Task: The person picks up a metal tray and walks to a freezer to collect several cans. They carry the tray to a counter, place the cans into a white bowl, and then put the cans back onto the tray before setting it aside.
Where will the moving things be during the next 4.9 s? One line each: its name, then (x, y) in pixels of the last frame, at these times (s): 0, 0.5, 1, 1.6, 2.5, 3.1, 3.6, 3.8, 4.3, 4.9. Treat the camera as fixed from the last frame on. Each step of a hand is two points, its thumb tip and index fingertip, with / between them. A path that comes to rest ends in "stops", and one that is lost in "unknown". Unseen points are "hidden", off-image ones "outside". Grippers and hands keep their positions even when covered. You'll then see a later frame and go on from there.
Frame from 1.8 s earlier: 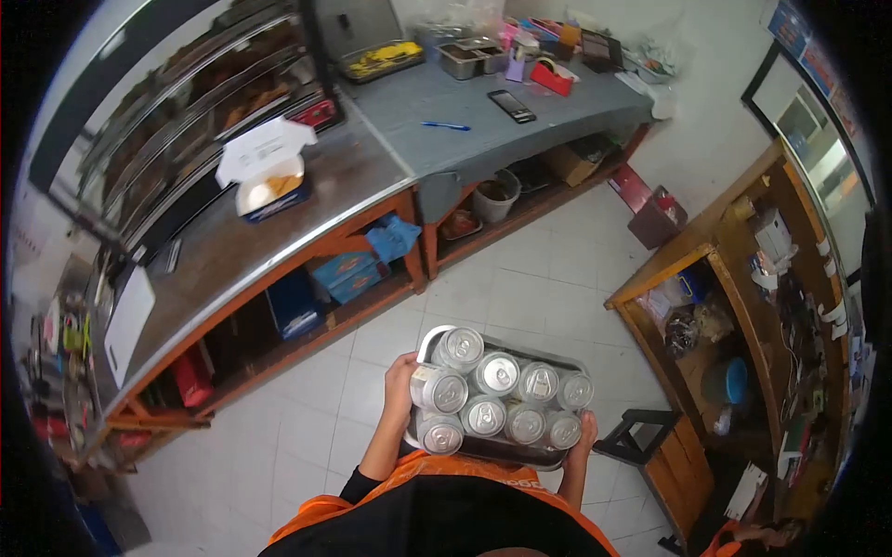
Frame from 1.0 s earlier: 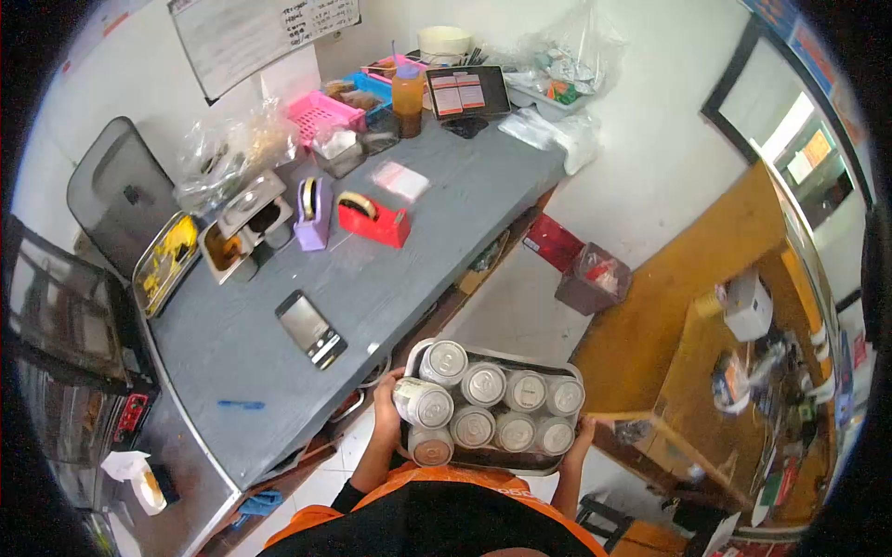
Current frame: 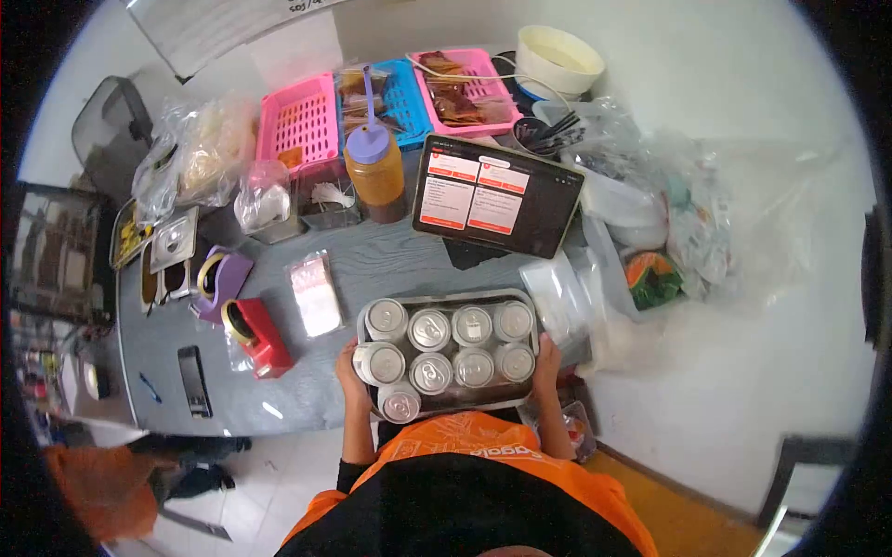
metal tray: (449, 354) (468, 341) stops
silver-topped can: (381, 363) (403, 360) (400, 363) (344, 359) (350, 338) (352, 337) (352, 337) (352, 337) (360, 353) (355, 354)
silver-topped can: (429, 330) (443, 319) stops
silver-topped can: (472, 326) (482, 309) stops
silver-topped can: (513, 320) (520, 298) stops
silver-topped can: (400, 402) (431, 395) (428, 386) (428, 386) (428, 386) (415, 379) (416, 375) (418, 384) stops
silver-topped can: (431, 372) (457, 359) stops
silver-topped can: (474, 368) (492, 349) stops
silver-topped can: (516, 362) (531, 337) stops
left hand: (348, 348)/(362, 337) (399, 367)/(375, 342) (422, 373)/(390, 344) (345, 357)/(318, 346) (371, 345)/(326, 332) (431, 388)/(409, 362) (447, 384)/(420, 354) (406, 364)/(375, 336) (405, 350)/(367, 322) unknown
right hand: (544, 338)/(536, 347) (562, 302)/(556, 308) (559, 315)/(568, 280) (561, 341)/(572, 315) (529, 357)/(544, 303) (503, 372)/(500, 332) (501, 372)/(491, 340) (503, 376)/(494, 340) (534, 350)/(563, 294) (495, 333)/(500, 290)

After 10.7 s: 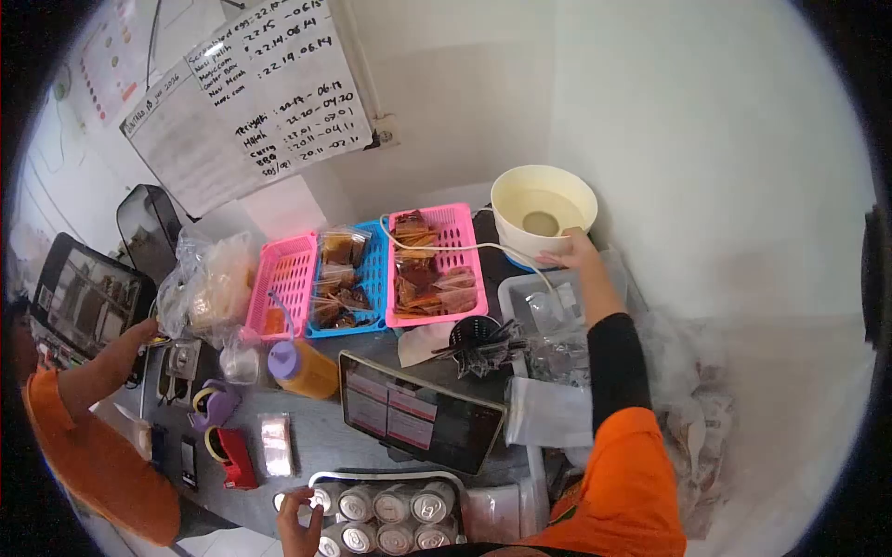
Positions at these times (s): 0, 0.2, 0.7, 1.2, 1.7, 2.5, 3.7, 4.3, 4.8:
silver-topped can: (328, 544) (328, 544) (328, 544) (328, 544) (328, 544) (328, 544) (366, 489) (508, 213) (531, 221)
silver-topped can: (360, 539) (360, 539) (360, 539) (360, 539) (360, 539) (350, 541) (543, 211) (570, 199) (559, 219)
left hand: (321, 505)/(307, 486) (326, 481)/(321, 465) (531, 273)/(536, 272) (514, 286)/(523, 263) (363, 545)/(366, 522) outside/(313, 534) (323, 471)/(360, 453) (517, 218)/(487, 193) (544, 236)/(531, 198)
right hand: (560, 230)/(555, 239) (561, 233)/(555, 237) (570, 247)/(568, 251) (555, 281)/(565, 279) (438, 467)/(443, 454) outside/(332, 525) (548, 241)/(569, 172) (552, 210)/(588, 175) (553, 232)/(571, 198)

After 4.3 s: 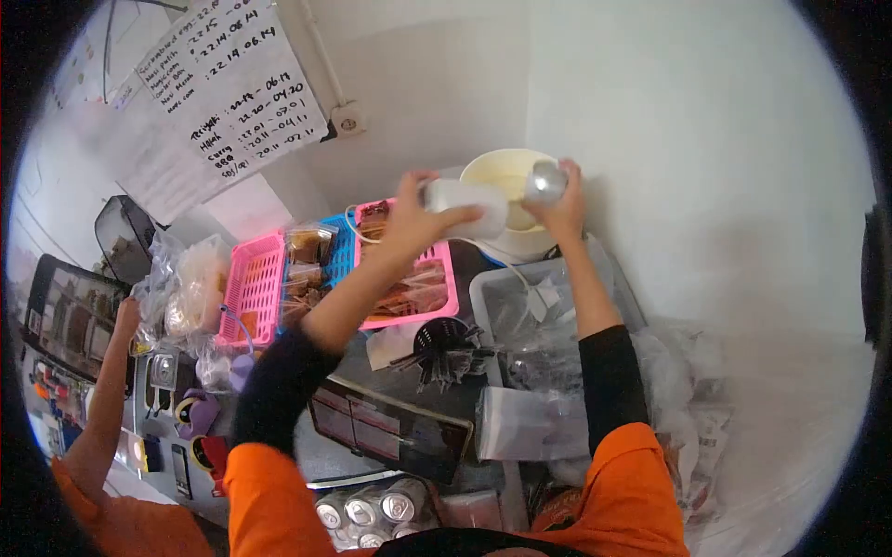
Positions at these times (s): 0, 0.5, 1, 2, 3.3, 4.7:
silver-topped can: (270, 511) (270, 511) (270, 506) (269, 497) (500, 183) (493, 179)
silver-topped can: (332, 510) (332, 510) (332, 510) (562, 149) (546, 187) hidden
silver-topped can: (362, 507) (362, 507) (362, 507) (362, 507) hidden (344, 498)
silver-topped can: (464, 207) (504, 210) (494, 205) stops
silver-topped can: (545, 185) (535, 207) (529, 212) stops
left hand: (475, 213)/(441, 185) (519, 226)/(503, 183) (277, 518)/(281, 488) (286, 505)/(259, 491) (518, 187)/(510, 156) (324, 515)/(312, 491)
right hand: (524, 198)/(565, 156) (530, 221)/(549, 182) (493, 178)/(496, 133) (520, 162)/(566, 135) (557, 199)/(547, 170) (349, 534)/(325, 501)

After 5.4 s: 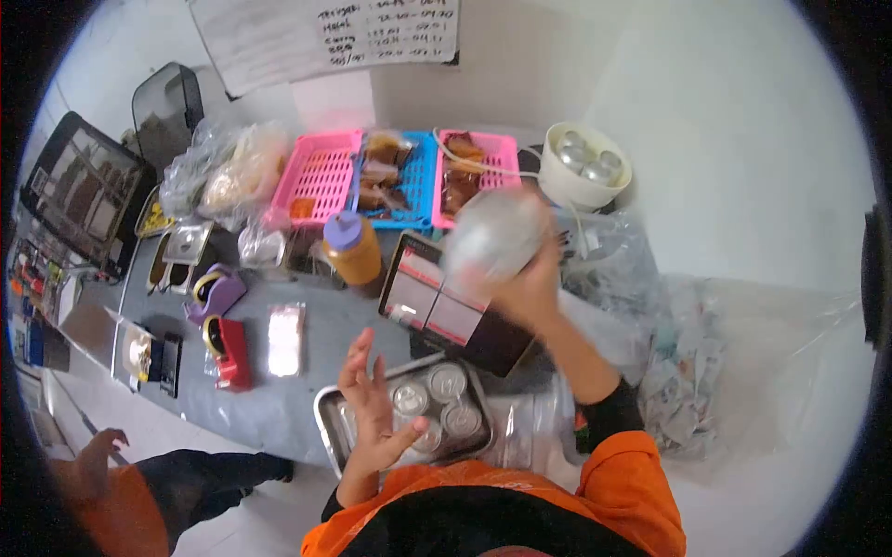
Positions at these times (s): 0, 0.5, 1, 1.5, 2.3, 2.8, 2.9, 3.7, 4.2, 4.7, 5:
silver-topped can: (493, 240) (610, 120) (594, 146) hidden hidden hidden hidden hidden (611, 163) hidden hidden
silver-topped can: (425, 434) (425, 434) (425, 434) (423, 434) (383, 443) (381, 423) (472, 293) (587, 116) (648, 131) (626, 131) (602, 133)
left hand: (416, 421)/(351, 352) (344, 423)/(336, 419) (395, 450)/(374, 434) (435, 451)/(408, 419) (395, 451)/(365, 432) (383, 490)/(315, 424) (396, 462)/(331, 405) (371, 407)/(360, 400) (405, 428)/(396, 420) (428, 438)/(421, 436) (425, 437)/(421, 428)
right hand: (473, 267)/(516, 198) (595, 119)/(624, 114) (594, 147)/(612, 131) (453, 413)/(430, 375) (439, 442)/(411, 409) (379, 445)/(357, 386) (438, 345)/(465, 244) (571, 113)/(600, 108) (673, 125)/(662, 119) (612, 126)/(643, 124) (588, 136)/(616, 122)

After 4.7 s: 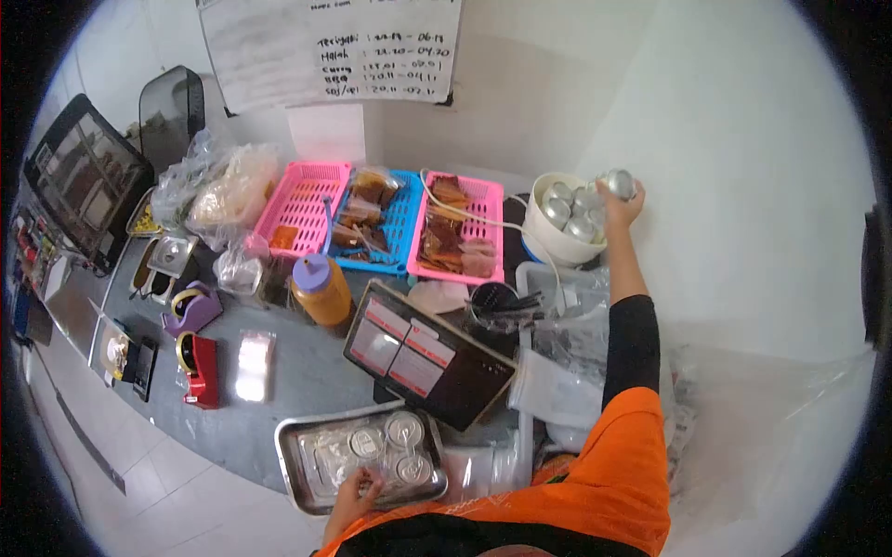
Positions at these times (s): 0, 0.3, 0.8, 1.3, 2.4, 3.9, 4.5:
silver-topped can: (367, 444) (367, 444) (367, 444) (367, 444) (373, 440) (402, 465) (382, 485)
silver-topped can: (616, 187) (591, 187) (576, 178) (582, 196) hidden hidden hidden
silver-topped can: (413, 468) (413, 468) (413, 468) (413, 468) hidden (435, 487) (306, 371)
left hand: (381, 482)/(375, 479) (381, 478)/(378, 470) (385, 479)/(377, 475) (387, 477)/(379, 470) (381, 455)/(372, 427) (401, 483)/(396, 451) (373, 504)/(376, 470)
right hand: (601, 181)/(635, 179) (576, 190)/(607, 176) (562, 191)/(583, 166) (565, 202)/(584, 193) (385, 465)/(387, 436) (427, 496)/(433, 464) (302, 399)/(302, 354)

